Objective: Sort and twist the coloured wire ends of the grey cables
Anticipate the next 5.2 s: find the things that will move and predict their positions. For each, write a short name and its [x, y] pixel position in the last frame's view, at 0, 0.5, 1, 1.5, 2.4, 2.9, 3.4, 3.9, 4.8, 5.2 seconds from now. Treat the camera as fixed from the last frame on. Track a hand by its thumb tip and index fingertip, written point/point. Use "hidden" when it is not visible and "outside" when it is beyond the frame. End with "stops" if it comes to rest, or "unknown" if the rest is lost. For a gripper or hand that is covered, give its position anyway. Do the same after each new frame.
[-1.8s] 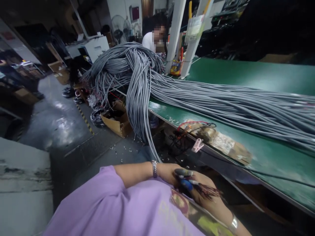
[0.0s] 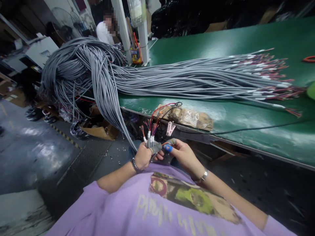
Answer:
bunch of grey cables with coloured wire ends: [150, 144] [148, 143] [150, 144] [149, 145] [147, 145] [146, 145] [147, 144] [145, 143] [157, 136] [157, 136]
left hand: [163, 144]/[162, 150] [162, 143]/[160, 149] [164, 149]/[160, 156] [163, 147]/[159, 153] [160, 144]/[158, 153] [159, 146]/[156, 153] [160, 145]/[157, 153] [158, 142]/[156, 150] [167, 143]/[165, 146] [167, 142]/[165, 144]
right hand: [163, 146]/[166, 147] [162, 146]/[164, 147] [164, 142]/[165, 142] [160, 145]/[163, 148] [161, 145]/[164, 149] [170, 140]/[170, 143] [162, 144]/[165, 148] [161, 147]/[164, 150] [177, 124]/[171, 135] [174, 123]/[162, 130]

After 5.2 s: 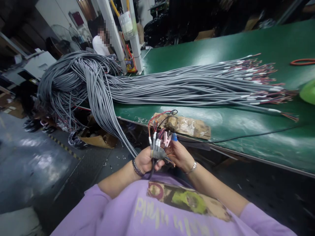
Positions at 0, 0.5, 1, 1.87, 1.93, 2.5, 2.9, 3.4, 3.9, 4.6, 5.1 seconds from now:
bunch of grey cables with coloured wire ends: [155, 146] [156, 146] [156, 146] [153, 151] [153, 151] [153, 148] [154, 149] [152, 151] [154, 150] [149, 152] [149, 149]
left hand: [165, 153]/[164, 154] [165, 152]/[164, 156] [165, 153]/[166, 155] [168, 156]/[164, 162] [169, 155]/[164, 161] [168, 153]/[164, 156] [168, 153]/[163, 157] [167, 153]/[163, 156] [168, 151]/[164, 157] [165, 152]/[161, 157] [163, 149]/[161, 155]

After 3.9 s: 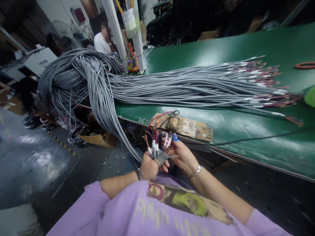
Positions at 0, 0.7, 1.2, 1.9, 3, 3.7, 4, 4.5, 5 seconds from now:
bunch of grey cables with coloured wire ends: [155, 151] [150, 152] [150, 149] [150, 150] [152, 155] [152, 147] [154, 150] [153, 150] [159, 158]
left hand: [169, 152]/[164, 158] [165, 153]/[161, 158] [164, 150]/[162, 156] [164, 152]/[162, 157] [166, 157]/[161, 164] [166, 147]/[161, 153] [166, 149]/[162, 154] [166, 151]/[161, 156] [174, 164]/[166, 167]
right hand: [171, 134]/[164, 139] [171, 133]/[165, 138] [169, 136]/[161, 141] [172, 136]/[164, 140] [169, 155]/[169, 159] [170, 133]/[163, 142] [172, 134]/[163, 138] [175, 135]/[167, 144] [164, 156]/[165, 159]

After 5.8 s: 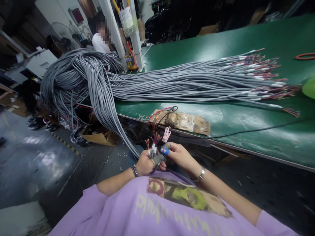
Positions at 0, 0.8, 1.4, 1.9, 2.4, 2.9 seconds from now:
bunch of grey cables with coloured wire ends: [153, 152] [152, 150] [148, 150] [147, 146] [153, 143] [153, 144]
left hand: [165, 156]/[162, 161] [166, 154]/[162, 158] [161, 150]/[158, 153] [161, 147]/[159, 151] [167, 145]/[165, 152] [169, 147]/[166, 152]
right hand: [160, 149]/[165, 153] [157, 150]/[161, 152] [161, 146]/[161, 151] [172, 136]/[166, 143] [171, 131]/[161, 140] [171, 129]/[161, 134]

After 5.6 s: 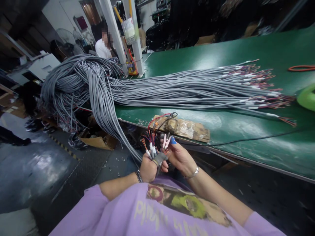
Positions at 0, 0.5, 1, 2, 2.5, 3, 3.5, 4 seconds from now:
bunch of grey cables with coloured wire ends: [153, 151] [153, 152] [152, 154] [152, 154] [153, 154] [153, 154] [151, 157] [155, 158]
left hand: [165, 152]/[163, 157] [166, 151]/[164, 158] [164, 153]/[163, 158] [165, 153]/[161, 157] [166, 153]/[161, 156] [168, 153]/[161, 156] [165, 156]/[160, 159] [170, 164]/[163, 165]

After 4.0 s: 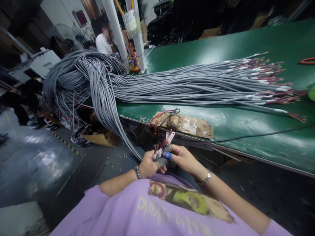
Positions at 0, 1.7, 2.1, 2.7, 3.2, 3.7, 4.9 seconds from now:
bunch of grey cables with coloured wire ends: [157, 155] [154, 150] [155, 149] [156, 150] [155, 152] stops
left hand: [173, 160]/[165, 161] [166, 149]/[165, 154] [169, 147]/[166, 152] [170, 149]/[165, 152] [171, 153]/[165, 156] [168, 151]/[163, 156] [167, 153]/[162, 157]
right hand: [162, 154]/[163, 156] [171, 133]/[165, 136] [171, 133]/[171, 141] unknown

